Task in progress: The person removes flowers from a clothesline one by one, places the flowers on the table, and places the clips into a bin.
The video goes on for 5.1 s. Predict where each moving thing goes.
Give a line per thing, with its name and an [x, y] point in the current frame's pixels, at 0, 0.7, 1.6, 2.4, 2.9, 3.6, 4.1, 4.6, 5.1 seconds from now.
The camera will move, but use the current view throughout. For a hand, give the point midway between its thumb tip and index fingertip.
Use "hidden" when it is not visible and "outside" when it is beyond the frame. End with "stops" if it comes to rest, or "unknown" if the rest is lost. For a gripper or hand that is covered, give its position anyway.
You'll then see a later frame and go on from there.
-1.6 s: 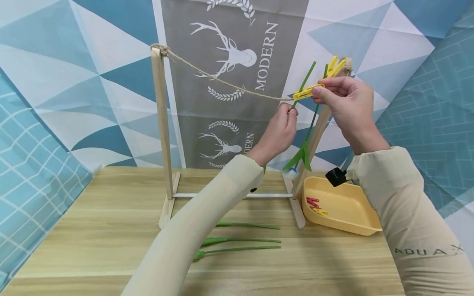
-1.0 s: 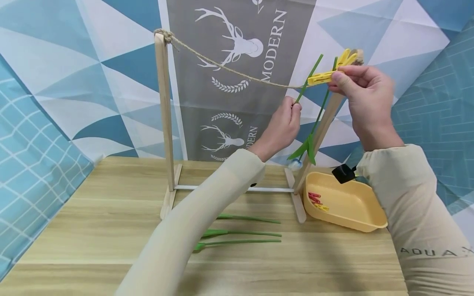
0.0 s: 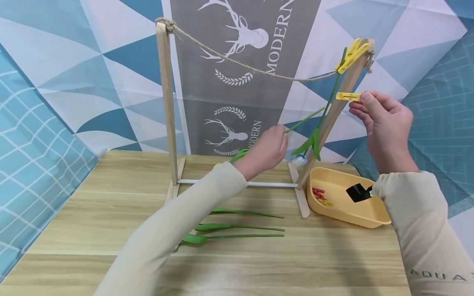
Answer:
pale yellow tulip: [256, 148] [240, 173] [234, 183] [230, 184] [229, 185] [229, 186] [228, 187] [228, 188] [225, 193]
yellow clothespin: [350, 97] [355, 123] [350, 158] [336, 185] [332, 191] [333, 192] [330, 193] stops
left hand: [282, 138] [271, 175] [260, 192] [252, 195] [251, 195] [247, 196] stops
right hand: [362, 92] [366, 119] [360, 156] [338, 180] [338, 187] [338, 188] [335, 191] [334, 192] [332, 196]

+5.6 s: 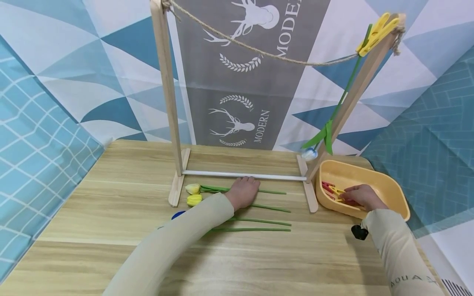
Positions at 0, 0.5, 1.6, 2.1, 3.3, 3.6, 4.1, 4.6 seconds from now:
pale yellow tulip: [225, 190] [224, 190] [260, 214] stops
light blue tulip: [342, 100] [342, 100] [342, 100] [342, 100] [342, 100] [342, 100] [342, 110] [342, 110]
yellow clothespin: [378, 35] [378, 35] [378, 35] [378, 35] [368, 39] [369, 38] stops
left hand: [251, 189] [249, 188] [267, 144] [292, 125] [343, 84] [348, 82] [351, 82] [352, 81]
right hand: [343, 195] [344, 190] [349, 134] [365, 94] [384, 10] [379, 13] stops

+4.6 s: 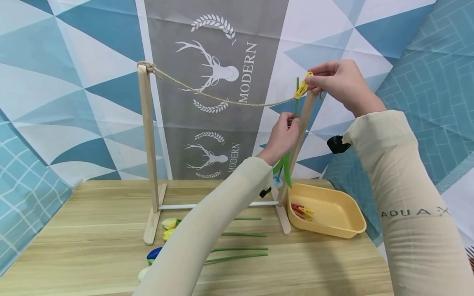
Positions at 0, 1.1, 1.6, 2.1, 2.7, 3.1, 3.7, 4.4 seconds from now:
light blue tulip: [290, 138] [285, 137] [280, 138] [288, 130] [286, 150] [274, 167] [218, 207] [204, 232]
yellow clothespin: [304, 86] [304, 87] [305, 85] [313, 81] [328, 91] [331, 115] [323, 148] [312, 176]
left hand: [296, 117] [294, 117] [289, 121] [287, 134] [284, 155] [272, 173] [251, 205] [232, 234]
right hand: [304, 74] [305, 76] [308, 73] [321, 71] [336, 86] [337, 111] [327, 145] [315, 174]

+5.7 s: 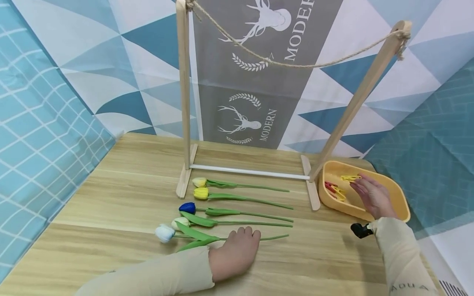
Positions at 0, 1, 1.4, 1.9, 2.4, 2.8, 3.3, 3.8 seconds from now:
yellow clothespin: [351, 178] [347, 182] [344, 183] [342, 184] stops
left hand: [247, 247] [247, 258] [245, 258] [246, 255] [247, 253] stops
right hand: [358, 177] [351, 180] [351, 181] [350, 182] [349, 182] [348, 183] [349, 184] [348, 190]

